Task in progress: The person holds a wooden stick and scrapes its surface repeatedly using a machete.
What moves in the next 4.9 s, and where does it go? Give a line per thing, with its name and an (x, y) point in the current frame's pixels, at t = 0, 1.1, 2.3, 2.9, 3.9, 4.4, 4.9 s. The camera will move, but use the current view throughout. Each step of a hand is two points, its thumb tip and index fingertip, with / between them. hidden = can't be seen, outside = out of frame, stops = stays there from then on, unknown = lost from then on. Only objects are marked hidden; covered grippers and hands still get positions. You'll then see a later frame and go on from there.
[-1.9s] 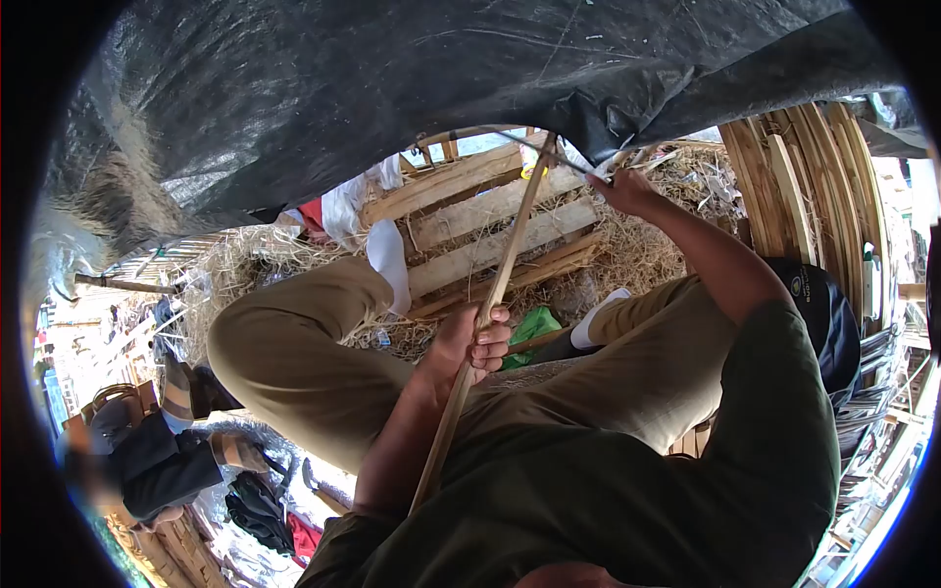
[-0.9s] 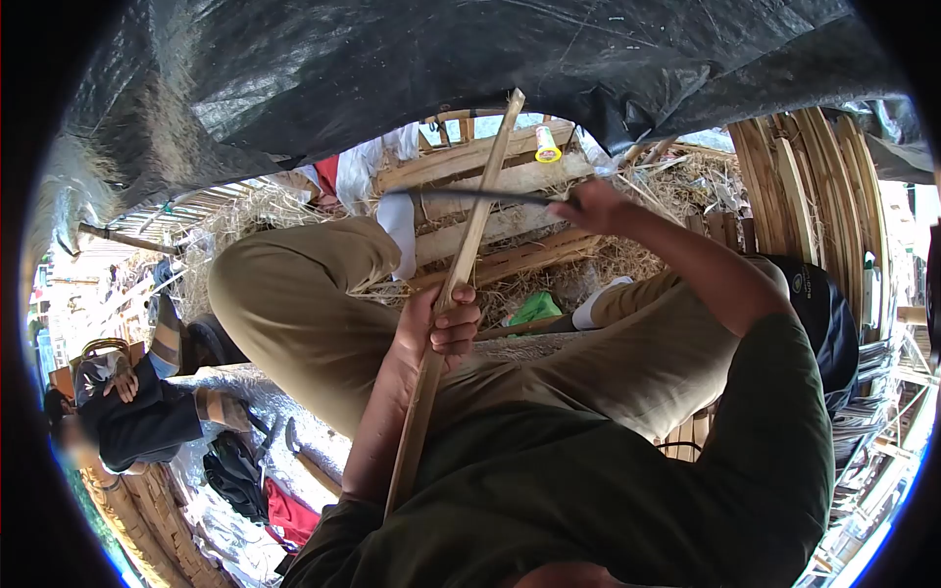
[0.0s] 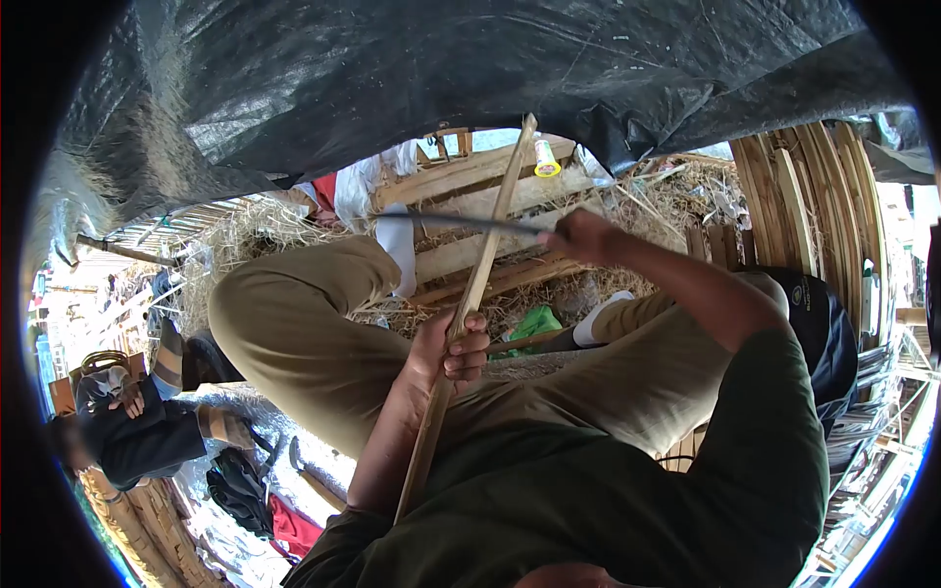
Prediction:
long wooden stick: (466, 309) (468, 348) (492, 370) (486, 343) (493, 266) (493, 278) (483, 292)
machete with dark blade: (470, 223) (520, 215) (527, 218) (507, 184) (509, 164) (509, 189) (469, 234)
left hand: (465, 305)/(471, 325) (480, 287)/(496, 312) (538, 278)/(529, 307) (521, 269)/(521, 293) (503, 243)/(507, 259) (502, 273)/(498, 284) (481, 273)/(490, 297)
right hand: (537, 239)/(571, 248) (566, 257)/(591, 258) (609, 246)/(606, 226) (565, 239)/(601, 240) (557, 193)/(589, 207) (561, 198)/(597, 207) (527, 242)/(573, 244)

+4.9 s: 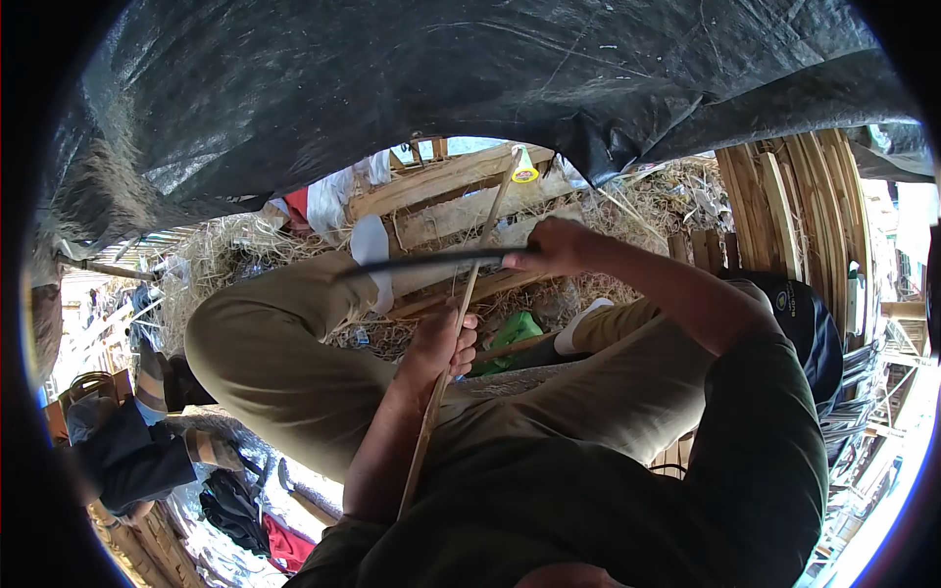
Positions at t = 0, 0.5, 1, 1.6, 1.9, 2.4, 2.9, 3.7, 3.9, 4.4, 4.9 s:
long wooden stick: (460, 322) (470, 311) (485, 331) (478, 322) (483, 314) (476, 314) (480, 310) (478, 311) (475, 309) (474, 310) (475, 302)
machete with dark blade: (444, 257) (502, 153) (530, 164) (454, 226) (461, 218) (452, 222) (491, 174) (511, 164) (470, 197) (438, 227) (454, 203)
left hand: (457, 302)/(467, 327) (471, 289)/(478, 314) (487, 318)/(488, 341) (475, 307)/(482, 335) (480, 301)/(486, 328) (475, 298)/(481, 327) (478, 297)/(485, 322) (472, 305)/(484, 328) (468, 300)/(481, 326) (469, 303)/(480, 327) (467, 295)/(486, 317)
right hand: (505, 266)/(552, 263) (562, 203)/(576, 189) (564, 185)/(595, 192) (512, 239)/(547, 249) (516, 243)/(553, 256) (510, 241)/(549, 250) (531, 216)/(566, 228) (541, 188)/(579, 206) (523, 239)/(556, 238) (506, 249)/(547, 253) (516, 238)/(553, 239)

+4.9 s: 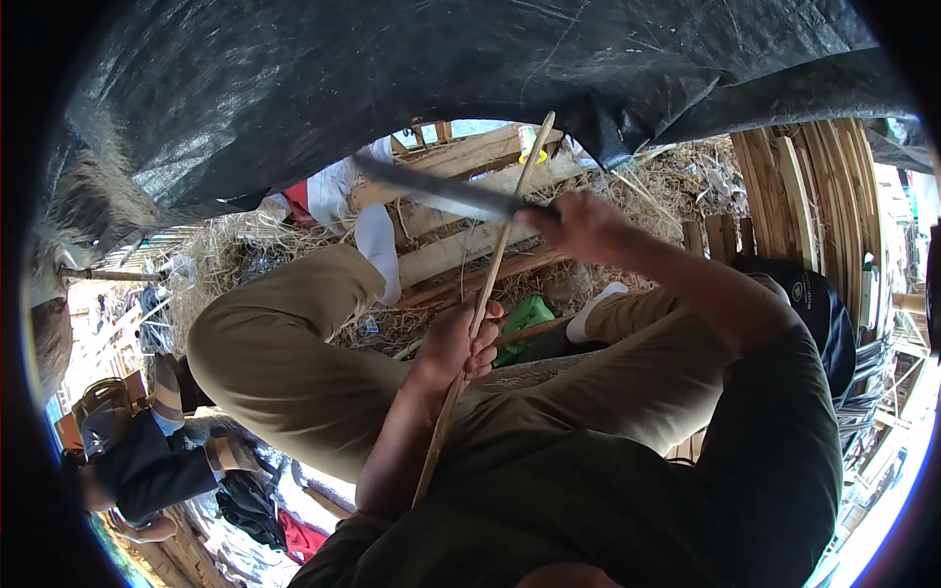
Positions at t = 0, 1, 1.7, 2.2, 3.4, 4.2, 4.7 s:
long wooden stick: (484, 300) (491, 299) (501, 283) (494, 270) (498, 285) (503, 331) (506, 332)
machete with dark blade: (459, 193) (519, 147) (470, 193) (526, 137) (496, 179) (460, 251) (468, 250)
left hand: (476, 293)/(496, 316) (480, 291)/(497, 325) (486, 287)/(500, 320) (481, 280)/(494, 313) (493, 291)/(506, 307) (528, 307)/(524, 322) (523, 307)/(529, 321)
right hand: (527, 229)/(566, 228) (552, 178)/(584, 198) (538, 220)/(576, 219) (565, 176)/(593, 187) (546, 215)/(582, 225) (509, 302)/(559, 313) (513, 303)/(549, 321)

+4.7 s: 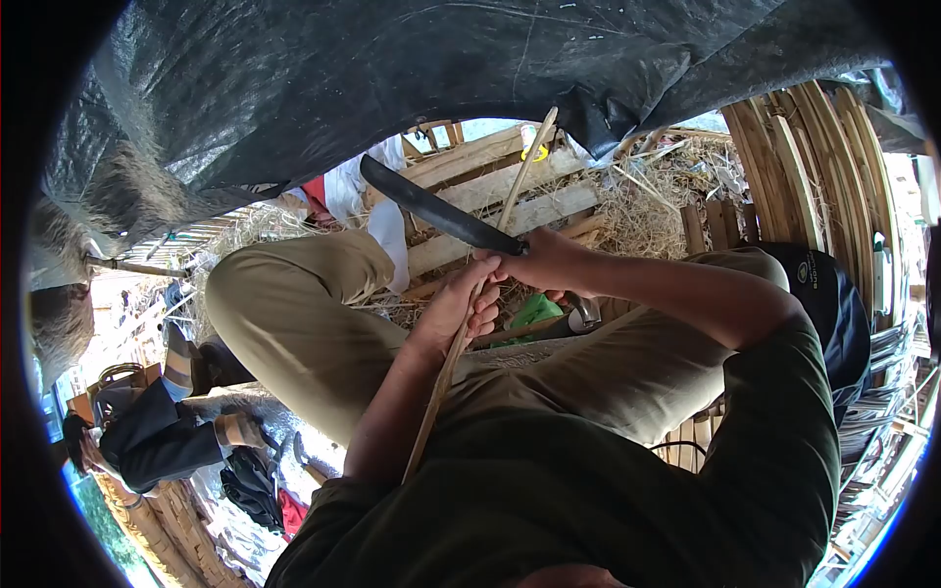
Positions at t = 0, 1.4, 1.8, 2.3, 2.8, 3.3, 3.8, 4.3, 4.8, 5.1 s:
long wooden stick: (478, 290) (477, 286) (474, 284) (470, 272) (465, 274) (459, 263) (441, 267) (447, 268) (448, 270) (457, 270)
machete with dark blade: (445, 216) (446, 214) (430, 210) (425, 217) (416, 253) (415, 258) (446, 226) (426, 232) (433, 230) (408, 233)
left hand: (494, 266)/(500, 280) (495, 271)/(502, 276) (475, 261)/(498, 274) (454, 250)/(488, 272) (472, 266)/(475, 279) (463, 255)/(466, 266) (448, 253)/(445, 264) (454, 261)/(454, 273) (455, 262)/(456, 277) (461, 264)/(466, 280)
right hand: (485, 263)/(524, 285) (483, 258)/(512, 283) (502, 249)/(518, 240) (516, 260)/(541, 246) (495, 253)/(539, 254) (493, 246)/(529, 230) (518, 218)/(551, 203) (499, 218)/(543, 209) (506, 219)/(550, 209) (480, 231)/(530, 221)

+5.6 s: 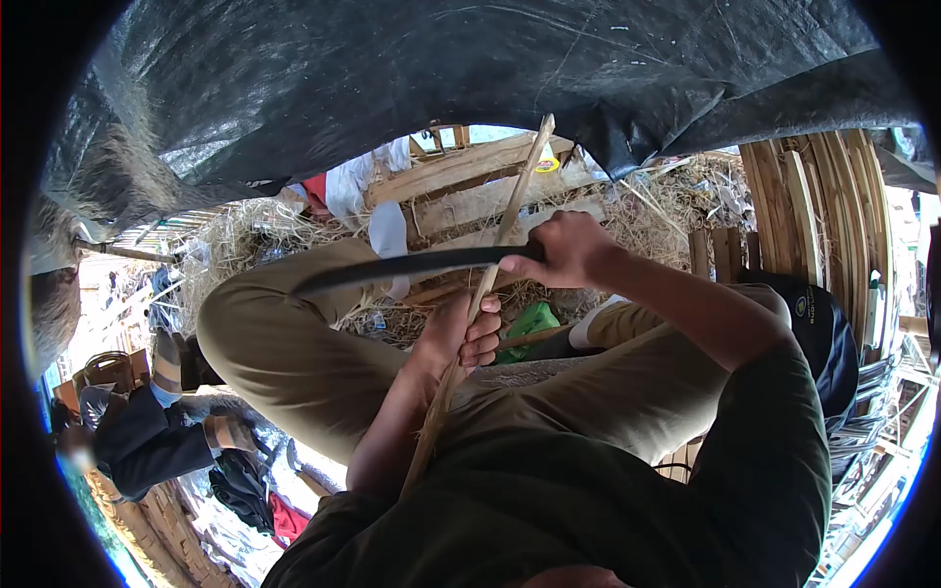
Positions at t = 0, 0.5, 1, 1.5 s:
long wooden stick: (481, 297) (483, 298) (470, 296) (460, 297)
machete with dark blade: (423, 262) (421, 291) (438, 246) (428, 243)
left hand: (484, 292)/(486, 308) (489, 295)/(488, 307) (480, 290)/(478, 300) (467, 281)/(469, 296)
right hand: (509, 256)/(562, 253) (504, 281)/(563, 279) (511, 254)/(567, 260) (501, 263)/(557, 258)

